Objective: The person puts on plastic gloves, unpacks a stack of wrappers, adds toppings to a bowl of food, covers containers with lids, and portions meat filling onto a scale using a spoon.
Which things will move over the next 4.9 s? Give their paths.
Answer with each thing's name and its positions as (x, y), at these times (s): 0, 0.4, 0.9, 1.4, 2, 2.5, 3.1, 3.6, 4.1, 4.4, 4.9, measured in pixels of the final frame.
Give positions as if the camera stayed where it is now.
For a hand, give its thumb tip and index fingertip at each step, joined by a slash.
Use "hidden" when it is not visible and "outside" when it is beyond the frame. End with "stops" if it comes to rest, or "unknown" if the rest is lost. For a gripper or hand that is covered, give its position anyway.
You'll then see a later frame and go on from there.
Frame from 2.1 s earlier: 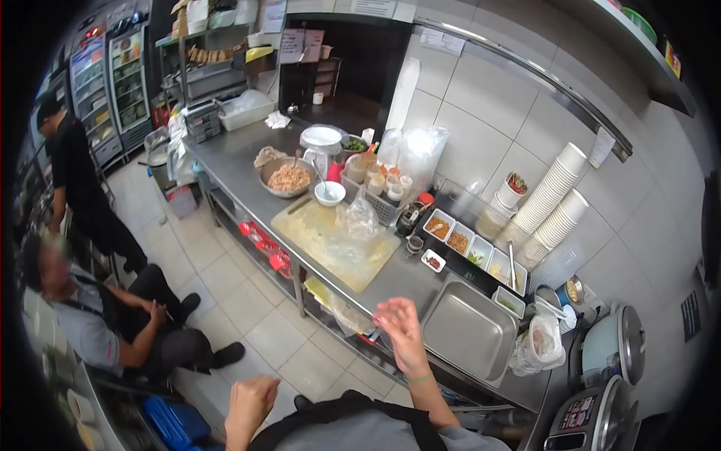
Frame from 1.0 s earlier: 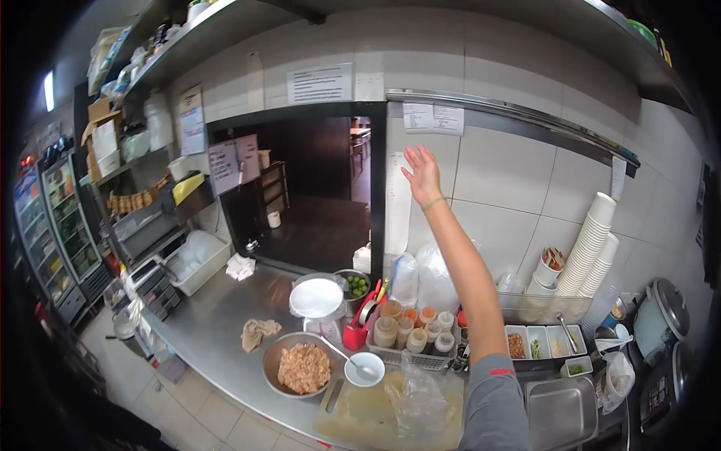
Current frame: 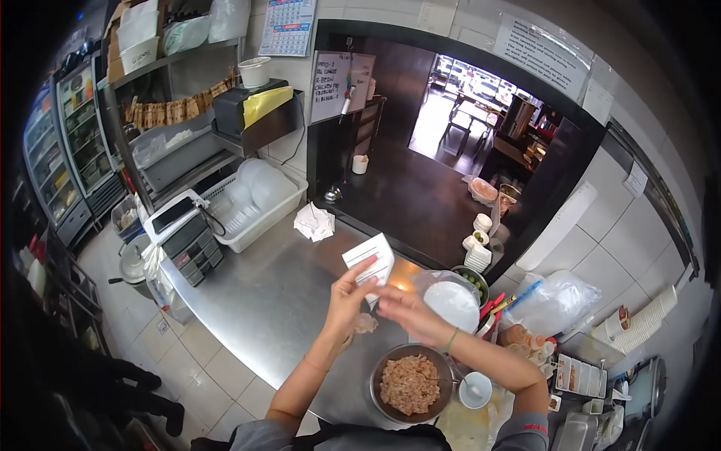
white paper order ticket: (370, 260) (309, 182) (316, 220) stops
small clear plastic bag: hidden hidden hidden (542, 295) (513, 249) (355, 326) (304, 372) (317, 379) (318, 378) (367, 368) (355, 406)
handful of small green limes: hidden hidden hidden hidden hidden hidden hidden (470, 284) (500, 279) (394, 389) hidden
left hand: (375, 285)/(371, 262) (314, 187)/(300, 176) (316, 215)/(307, 209) (295, 251)/(288, 231) (473, 321)/(499, 308) (332, 334)/(347, 303) (295, 391)/(294, 359) (311, 388)/(306, 355) (316, 393)/(302, 356) (366, 393)/(366, 351) (338, 425)/(354, 396)
right hand: (382, 306)/(371, 289) (514, 325)/(513, 306) (537, 344)/(543, 330) (558, 279)/(558, 277) (558, 211)/(549, 205) (492, 274)/(491, 274) (473, 290)/(473, 289) (468, 289)/(467, 287) (504, 278)/(503, 270) (408, 385)/(398, 372) (359, 426)/(353, 408)

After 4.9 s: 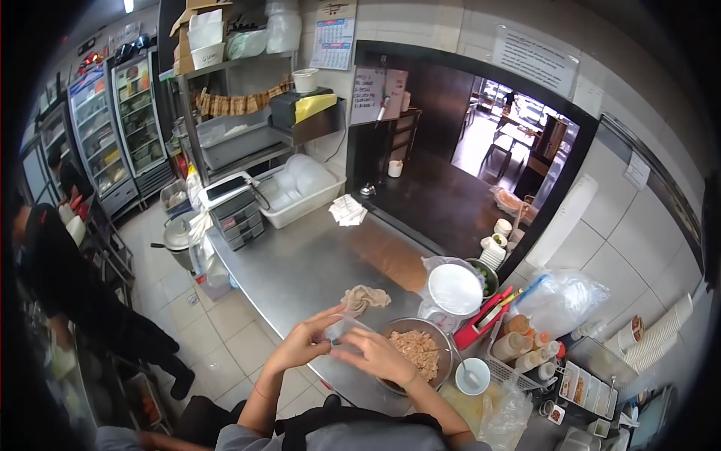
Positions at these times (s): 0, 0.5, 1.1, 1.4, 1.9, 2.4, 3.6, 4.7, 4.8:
small clear plastic bag: (344, 331) (337, 376) (396, 356) (429, 352) (400, 352) (383, 341) (397, 343) (402, 340) (400, 352)
handful of small green limes: hidden hidden (359, 405) (362, 389) (367, 358) hidden hidden (387, 371) (379, 377)
left hand: (326, 351)/(345, 322) (367, 411)/(371, 396) (391, 400)/(392, 406) (400, 390)/(397, 394) (381, 347)/(381, 354) (367, 338)/(366, 334) (382, 342)/(388, 335) (387, 354)/(392, 356) (382, 363)/(387, 363)
right hand: (342, 348)/(342, 335) (334, 366)/(319, 342) (379, 366)/(356, 357) (453, 335)/(444, 319) (421, 370)/(415, 359) (411, 363)/(412, 359) (424, 345)/(412, 337) (397, 367)/(401, 355) (391, 374)/(392, 361)

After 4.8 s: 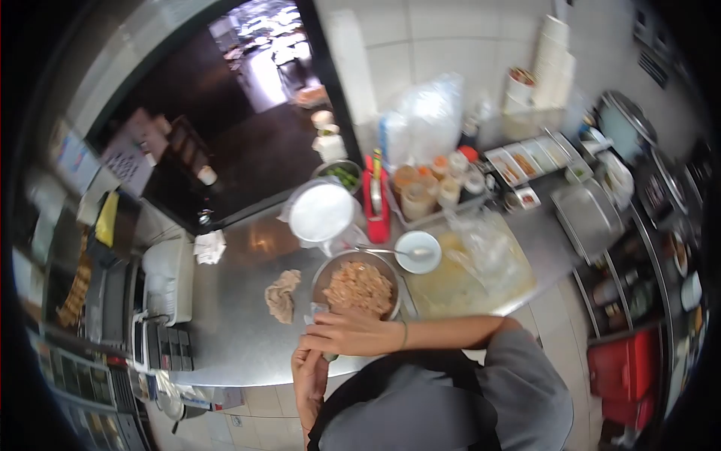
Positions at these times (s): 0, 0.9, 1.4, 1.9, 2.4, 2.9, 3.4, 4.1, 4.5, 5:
small clear plastic bag: (319, 321) (276, 298) (253, 267) stops
handful of small green limes: (330, 355) (265, 307) (260, 288) (256, 276) stops
left hand: (318, 344)/(322, 340) (277, 302)/(274, 292) (253, 265)/(232, 258) (391, 293)/(370, 272) (519, 261)/(522, 238) (577, 290)/(595, 269) (531, 304)/(512, 286) (506, 339)/(500, 340) (593, 310)/(590, 308) (586, 312)/(585, 309)
right hand: (327, 350)/(312, 343) (379, 308)/(376, 279) (500, 251)/(499, 245) (503, 233)/(489, 211) (546, 261)/(548, 239) (569, 233)/(549, 234) (600, 242)/(591, 228) (608, 238)/(594, 225) (628, 238)/(607, 216) (615, 231)/(589, 211)

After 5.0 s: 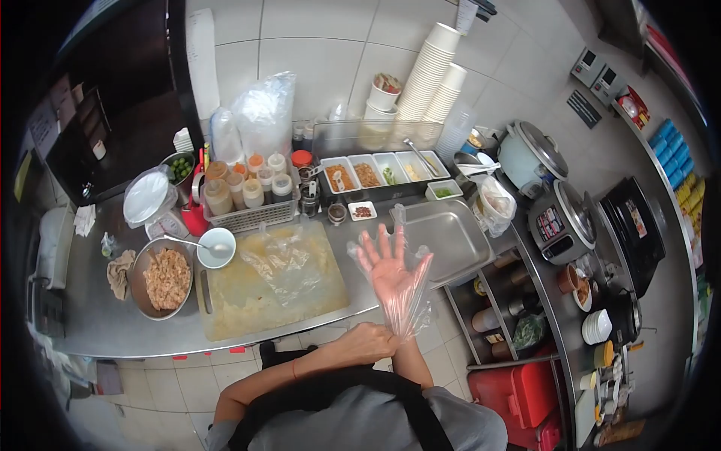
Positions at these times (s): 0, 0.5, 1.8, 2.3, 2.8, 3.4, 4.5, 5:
left hand: (387, 347)/(384, 343) (327, 263)/(322, 256) (351, 286)/(344, 274) (354, 267)/(351, 241) (340, 254)/(335, 241) (325, 270)/(322, 256) (383, 339)/(380, 336) (380, 323)/(369, 324)
right hand: (436, 254)/(400, 226) (430, 251)/(374, 227) (451, 263)/(389, 237) (437, 272)/(372, 261) (429, 271)/(362, 259) (401, 281)/(353, 272) (419, 246)/(398, 227) (418, 215)/(386, 206)

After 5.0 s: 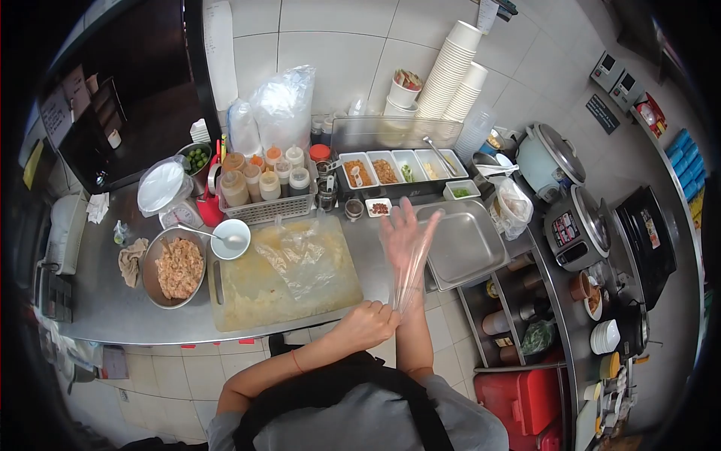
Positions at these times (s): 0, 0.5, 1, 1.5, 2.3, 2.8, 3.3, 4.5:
left hand: (393, 322)/(382, 323) (363, 306)/(383, 288) (363, 269)/(359, 270) (336, 282)/(329, 284) (335, 260)/(339, 251) (367, 295)/(366, 293) (319, 319)/(325, 313) (134, 312)/(140, 274)
right hand: (436, 214)/(404, 204) (429, 176)/(415, 170) (392, 185)/(406, 186) (412, 187)/(397, 181) (340, 225)/(348, 206) (391, 201)/(369, 185) (329, 278)/(320, 262) (237, 373)/(224, 369)

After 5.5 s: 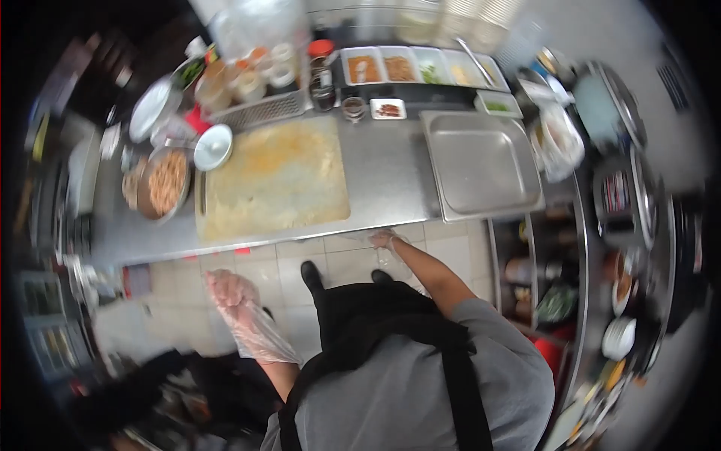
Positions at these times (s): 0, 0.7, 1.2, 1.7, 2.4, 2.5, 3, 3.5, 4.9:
bag of round wrappers marked 20 L: hidden (333, 210) (333, 210) (333, 203) (318, 238) (323, 227) (319, 231) (320, 246) (371, 381)
left hand: (209, 274)/(216, 290) (316, 408)/(320, 409) (396, 323)/(401, 323) (398, 321)/(404, 320) (394, 321)/(401, 320) (393, 322)/(400, 321) (353, 272)/(358, 261) (344, 225)/(342, 224) (384, 386)/(388, 378)
right hand: (374, 245)/(368, 237) (400, 278)/(398, 275) (366, 184)/(368, 188) (340, 170)/(343, 171) (340, 241)/(337, 222) (354, 232)/(348, 216) (354, 208)/(354, 200) (365, 227)/(364, 218) (364, 210)/(360, 211)

